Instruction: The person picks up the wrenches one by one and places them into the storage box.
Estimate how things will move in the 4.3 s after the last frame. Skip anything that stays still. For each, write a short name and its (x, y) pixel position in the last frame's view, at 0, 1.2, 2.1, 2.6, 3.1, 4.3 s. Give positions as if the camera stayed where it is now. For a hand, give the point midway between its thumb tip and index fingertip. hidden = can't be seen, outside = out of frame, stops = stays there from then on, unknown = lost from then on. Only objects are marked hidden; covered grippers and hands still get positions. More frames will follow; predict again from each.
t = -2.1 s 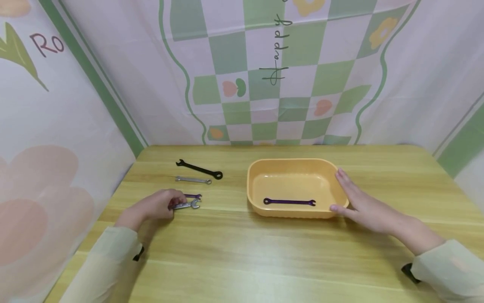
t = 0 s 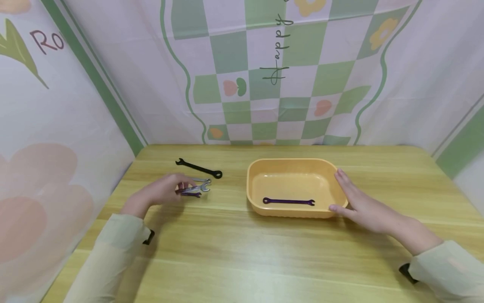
large silver open-end wrench: (185, 191) (216, 181) (233, 176) (245, 175) (254, 173) (279, 177)
left hand: (197, 192) (228, 182) (244, 178) (255, 177) (265, 177) (286, 179)

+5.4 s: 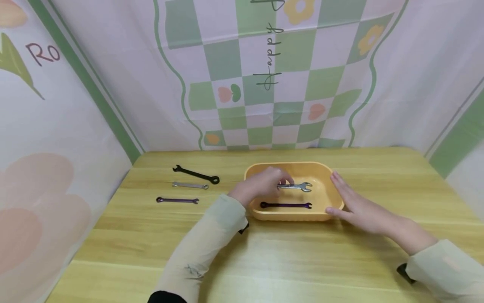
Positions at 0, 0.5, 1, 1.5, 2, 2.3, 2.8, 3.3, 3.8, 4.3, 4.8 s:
large silver open-end wrench: (286, 186) (289, 189) (289, 193) (286, 195) (287, 197) stops
left hand: (294, 188) (297, 190) (299, 195) (298, 197) (298, 198) (298, 199) (299, 198) (297, 198) (297, 198) (297, 197) (299, 191)

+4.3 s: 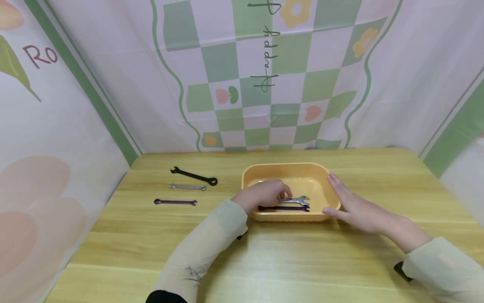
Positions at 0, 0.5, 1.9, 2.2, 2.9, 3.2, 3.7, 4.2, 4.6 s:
left hand: (294, 198) (296, 192) (280, 188) (268, 184) (244, 176) (233, 179) (217, 184) (210, 189) (205, 188)

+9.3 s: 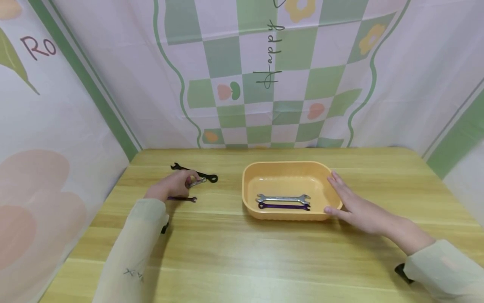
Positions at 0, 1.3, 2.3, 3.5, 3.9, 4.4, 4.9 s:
small silver combination wrench: (191, 184) (190, 185) (189, 185) (193, 185) (196, 184) (201, 183) (205, 182)
left hand: (203, 187) (200, 189) (200, 189) (203, 189) (207, 188) (212, 186) (214, 184)

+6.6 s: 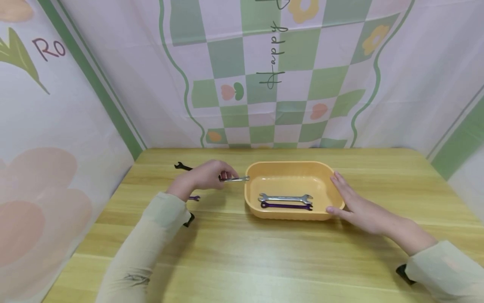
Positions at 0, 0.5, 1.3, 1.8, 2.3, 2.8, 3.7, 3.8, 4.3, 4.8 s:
small silver combination wrench: (232, 180) (243, 178) (257, 177) (264, 179) (273, 181) (282, 184) (287, 185) (288, 185) (289, 186) (292, 189)
left hand: (240, 181) (250, 180) (264, 180) (270, 181) (279, 184) (288, 186) (294, 187) (294, 188) (297, 188) (298, 190)

